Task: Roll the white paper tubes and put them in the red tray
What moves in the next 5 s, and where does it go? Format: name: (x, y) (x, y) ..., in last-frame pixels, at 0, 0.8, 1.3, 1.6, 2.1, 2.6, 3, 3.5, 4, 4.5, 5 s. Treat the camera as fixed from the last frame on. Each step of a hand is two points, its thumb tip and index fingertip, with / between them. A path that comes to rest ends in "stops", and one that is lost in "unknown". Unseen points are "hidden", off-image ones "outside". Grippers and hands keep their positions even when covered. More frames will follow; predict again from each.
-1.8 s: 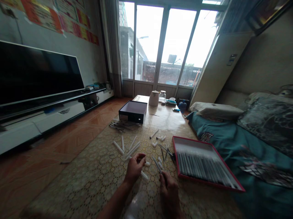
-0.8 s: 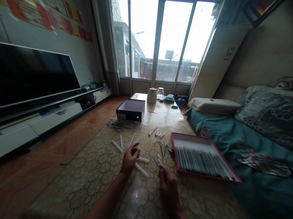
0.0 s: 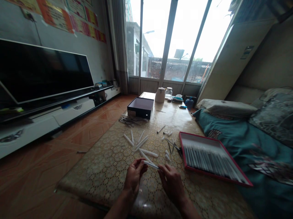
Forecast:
white pen tube: (152, 165) (157, 172) (177, 157) (212, 159) hidden hidden hidden hidden hidden hidden hidden
white pen tube: (145, 156) (145, 156) (145, 156) (145, 156) (145, 156) (151, 162) (141, 152) (140, 156) stops
thin dark pen refill: hidden hidden hidden hidden hidden hidden hidden (170, 152) (178, 155) (169, 151) (158, 166)
small translucent pen cap: (144, 161) (149, 171) (170, 152) hidden hidden hidden hidden hidden hidden hidden hidden
left hand: (145, 161)/(145, 160) (149, 172)/(148, 178) (148, 161)/(148, 155) (147, 159)/(147, 156) (145, 160)/(147, 160) (148, 162)/(152, 165) (146, 152)/(145, 151) (141, 156)/(140, 157) (141, 157)/(139, 156) stops
right hand: (160, 171)/(158, 170) (164, 174)/(164, 180) (186, 162)/(183, 164) (216, 159)/(216, 160) (181, 162)/(179, 162) (175, 156)/(172, 154) (172, 149)/(171, 148) (172, 153)/(172, 155) (183, 155)/(181, 155) (169, 165)/(165, 165) (166, 172)/(162, 173)

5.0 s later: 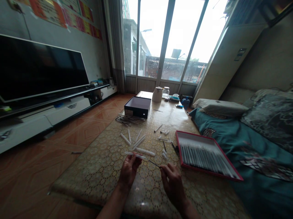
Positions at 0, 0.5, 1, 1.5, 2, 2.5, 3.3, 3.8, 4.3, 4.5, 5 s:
white pen tube: (136, 156) (144, 160) (138, 155) (139, 156) (140, 156) (143, 157) stops
left hand: (137, 156)/(136, 155) (146, 161)/(145, 159) (136, 157)/(136, 154) (138, 157)/(137, 154) (141, 157)/(140, 155) (143, 158)/(142, 156) stops
right hand: (163, 170)/(159, 172) (156, 167)/(155, 162) (179, 147)/(177, 146) (177, 145)/(175, 145) (156, 162)/(157, 160) (155, 164)/(155, 160) (156, 162)/(155, 170) (157, 162)/(154, 168) (156, 162)/(153, 165) (156, 162)/(154, 170) (156, 161)/(154, 168)

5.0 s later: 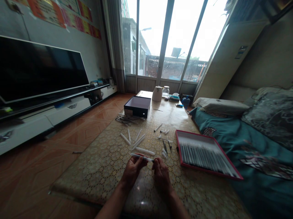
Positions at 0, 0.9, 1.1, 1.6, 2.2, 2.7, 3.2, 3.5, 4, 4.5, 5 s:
white pen tube: (142, 157) (142, 157) (142, 157) (142, 158) (145, 159) (160, 160) (173, 156) (172, 156) (159, 161) (153, 161) (151, 163)
small translucent pen cap: (164, 156) (164, 156) (164, 156) (164, 156) (164, 156) (164, 156) (164, 154) (162, 155) (142, 156) (144, 159) (144, 160)
left hand: (143, 158)/(143, 156) (143, 157)/(142, 156) (143, 157)/(141, 156) (143, 158)/(142, 157) (145, 160)/(144, 157) (151, 162)/(151, 157) (165, 157)/(168, 157) (161, 157)/(165, 158) (143, 158)/(142, 156) (145, 158)/(144, 158) (146, 159)/(147, 160)
right hand: (156, 161)/(153, 167) (154, 162)/(153, 164) (154, 163)/(152, 164) (154, 164)/(152, 168) (161, 158)/(157, 156) (163, 165)/(160, 164) (175, 162)/(172, 161) (174, 162)/(171, 161) (164, 168)/(160, 165) (160, 166)/(157, 165) (157, 168)/(157, 170)

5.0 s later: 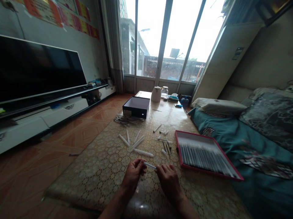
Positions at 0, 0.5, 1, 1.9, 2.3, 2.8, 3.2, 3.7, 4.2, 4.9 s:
white pen tube: (151, 165) (150, 168) (191, 153) (210, 156) hidden hidden hidden hidden hidden hidden
white pen tube: (143, 152) (143, 152) (143, 152) (143, 152) (143, 152) (149, 160) (142, 167) (135, 160) (133, 159) (137, 161)
thin dark pen refill: hidden hidden hidden hidden (164, 146) (164, 146) (164, 146) (164, 146) (164, 155) (153, 165)
left hand: (146, 161)/(146, 162) (144, 163)/(145, 165) (141, 160)/(141, 154) (143, 160)/(144, 158) (143, 161)/(143, 159) (145, 167)/(148, 159) (147, 166)/(147, 165) (138, 160)/(138, 161) (136, 159)/(135, 159) (139, 160)/(139, 160)
right hand: (157, 170)/(157, 172) (154, 170)/(154, 177) (192, 156)/(189, 156) (210, 155)/(208, 153) (159, 157)/(155, 155) (161, 162)/(158, 164) (169, 157)/(166, 158) (166, 151)/(166, 150) (170, 161)/(167, 159) (162, 169)/(158, 169)

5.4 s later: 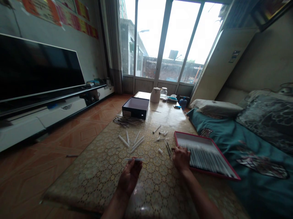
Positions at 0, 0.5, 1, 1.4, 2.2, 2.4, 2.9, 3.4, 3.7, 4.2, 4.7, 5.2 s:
white pen tube: (135, 160) (136, 160) (143, 163) stops
left hand: (135, 161)/(135, 159) (139, 161)/(138, 159) (144, 164)/(144, 162) stops
right hand: (175, 152)/(173, 151) (167, 150)/(167, 151) (157, 168)/(156, 165) (157, 170)/(157, 168) (156, 170)/(156, 168) (157, 168)/(156, 172) (157, 168)/(156, 174) (158, 169)/(156, 176) (157, 168)/(155, 172) (158, 168)/(155, 176) stops

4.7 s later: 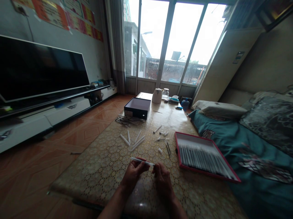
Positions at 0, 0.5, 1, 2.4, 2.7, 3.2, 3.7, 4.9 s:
white pen tube: (143, 161) (143, 161) (143, 162) (171, 162) (161, 163) (153, 165) (153, 167) (153, 171)
small translucent pen cap: (160, 150) (160, 150) (160, 150) (154, 152) (144, 162) (145, 164) (147, 167) (147, 169)
left hand: (145, 162)/(145, 161) (145, 163)/(145, 161) (145, 163)/(145, 161) (154, 154)/(156, 154) (143, 163)/(146, 163) (144, 164)/(147, 165) (146, 167)/(149, 169) (146, 171)/(149, 174)
right hand: (157, 165)/(154, 171) (156, 166)/(154, 172) (158, 165)/(155, 162) (173, 167)/(171, 163) (167, 169)/(164, 167) (161, 168)/(159, 169) (162, 169)/(160, 169) (157, 172)/(157, 178)

